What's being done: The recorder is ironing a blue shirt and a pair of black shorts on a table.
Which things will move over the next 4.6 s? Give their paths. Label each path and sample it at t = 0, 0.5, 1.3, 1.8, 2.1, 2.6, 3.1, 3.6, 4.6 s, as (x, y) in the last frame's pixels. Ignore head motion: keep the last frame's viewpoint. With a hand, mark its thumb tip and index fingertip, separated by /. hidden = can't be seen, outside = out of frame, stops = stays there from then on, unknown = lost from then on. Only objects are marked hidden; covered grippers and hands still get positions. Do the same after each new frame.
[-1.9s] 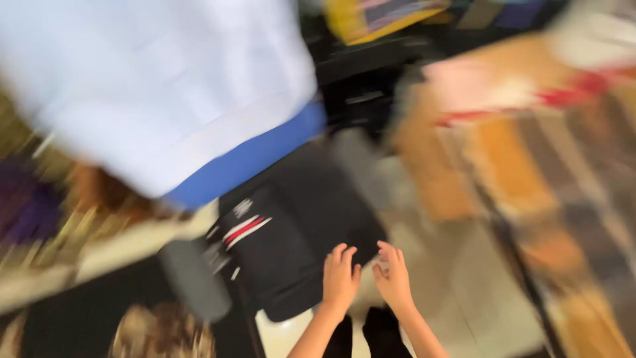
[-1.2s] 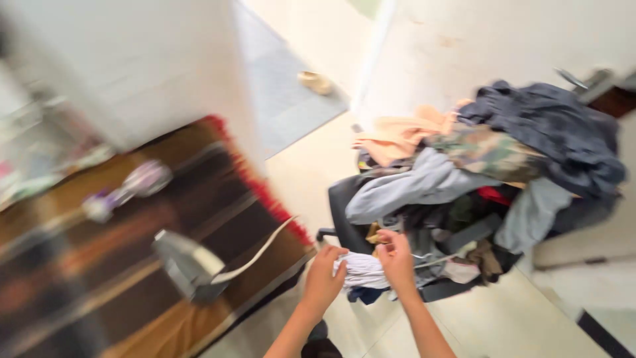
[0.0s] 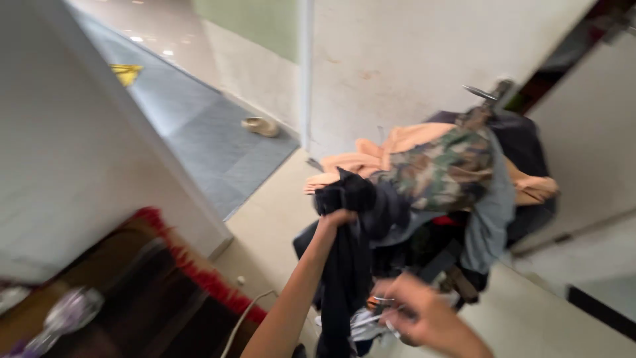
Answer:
black shorts with purple and white stripes: (353, 234) (105, 277) outside outside outside outside (42, 337) outside (56, 326)
left hand: (350, 215)/(357, 217) (131, 261)/(96, 216) outside outside outside outside outside outside (99, 222)/(95, 211)
right hand: (384, 315)/(378, 289) (151, 233)/(140, 211) outside outside outside (36, 238)/(3, 227) outside (106, 313)/(99, 297) (162, 278)/(160, 259)

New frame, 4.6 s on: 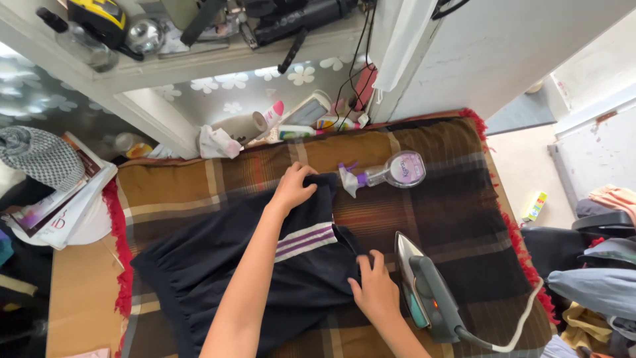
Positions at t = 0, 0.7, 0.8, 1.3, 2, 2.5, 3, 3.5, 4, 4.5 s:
black shorts with purple and white stripes: (260, 268) (267, 268) (262, 278) (264, 293) (264, 285) (239, 314) (254, 290) (251, 282) (252, 270) (259, 272)
grey clothes iron: (427, 290) (427, 290) (427, 290) (427, 290) (419, 323) (230, 314) (281, 238) (258, 284) (307, 299) (417, 273)
clear spray bottle with purple nozzle: (393, 172) (393, 172) (393, 172) (350, 242) (383, 223) stops
left hand: (313, 187)/(314, 175) (321, 183)/(323, 167) (294, 193)/(292, 176) (173, 307)/(170, 299) (184, 300)/(176, 306) (172, 284)/(167, 297) (173, 277)/(167, 289) (176, 276)/(174, 287) (181, 284)/(175, 295) (185, 281)/(178, 293)
right hand: (350, 280)/(358, 262) (370, 254)/(376, 231) (369, 217)/(361, 187) (323, 231)/(308, 219) (410, 280)/(446, 268) (246, 300)/(259, 278) (284, 224)/(300, 212) (275, 267)/(293, 252) (314, 281)/(332, 271) (413, 251)/(439, 243)

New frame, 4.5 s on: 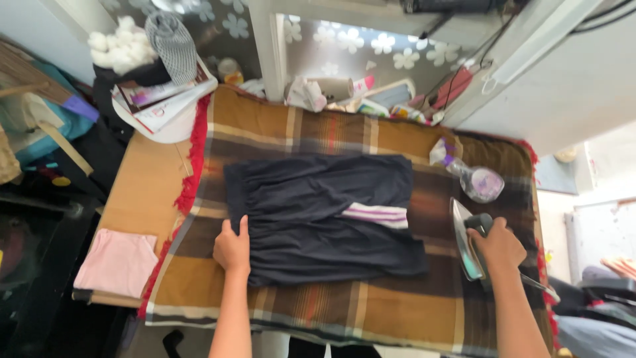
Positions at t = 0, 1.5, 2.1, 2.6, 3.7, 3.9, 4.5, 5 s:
black shorts with purple and white stripes: (323, 217) (345, 149) (338, 198) (316, 212) (333, 186) (336, 167) stops
grey clothes iron: (475, 242) (498, 234) (485, 218) (346, 185) (425, 203) (332, 202) (435, 220) (450, 197)
left hand: (244, 215)/(233, 226) (224, 183)/(234, 171) (241, 203)/(236, 196) (267, 161)/(249, 169) (266, 164)/(251, 172) (266, 168)/(250, 174) (294, 166)/(287, 157) (347, 197)/(346, 176)
right hand: (463, 227)/(490, 224) (440, 203)/(431, 196) (475, 221)/(498, 204) (348, 185)/(362, 176) (426, 203)/(439, 193) (340, 210)/(355, 201) (431, 214)/(443, 209) (443, 192)/(465, 194)

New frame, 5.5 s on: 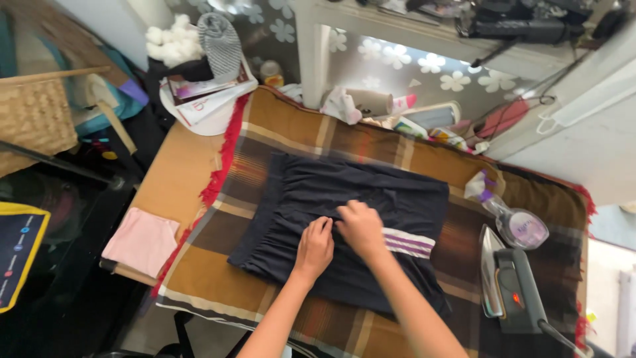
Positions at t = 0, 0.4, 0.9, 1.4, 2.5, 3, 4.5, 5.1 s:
black shorts with purple and white stripes: (348, 231) (336, 237) (352, 244) (365, 252) (368, 252) (361, 247) outside (329, 174)
small pale folded wrapper: hidden hidden hidden hidden (378, 241) (391, 232) (479, 263) (479, 263)
left hand: (330, 234)/(330, 219) (331, 216)/(334, 208) (356, 227)/(364, 220) (373, 216)/(377, 214) (370, 225)/(375, 228) (369, 222)/(372, 227) (278, 223)/(266, 207) (241, 40)/(238, 18)
right hand: (343, 222)/(345, 211) (337, 210)/(339, 206) (372, 219)/(376, 210) (392, 229)/(394, 221) (391, 241)/(389, 231) (386, 241)/(388, 234) (469, 165)/(450, 152) (490, 81)/(486, 59)

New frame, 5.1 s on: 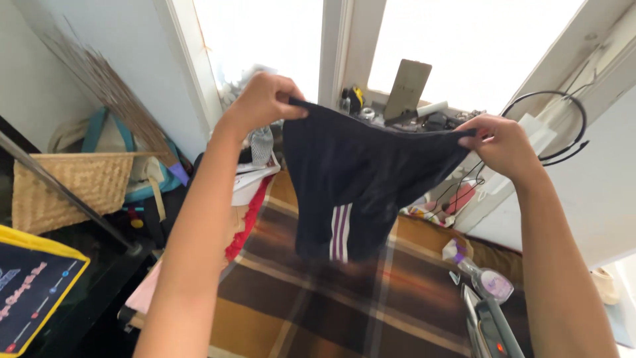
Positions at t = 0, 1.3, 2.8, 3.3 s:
black shorts with purple and white stripes: (358, 174) (423, 160) (379, 316) (368, 326)
left hand: (305, 114)/(305, 104) (346, 102)/(357, 103) (340, 255)/(342, 242) (326, 283)/(324, 271)
right hand: (457, 146)/(453, 133) (533, 171)/(531, 163) (424, 295)/(440, 284) (420, 314)/(417, 297)

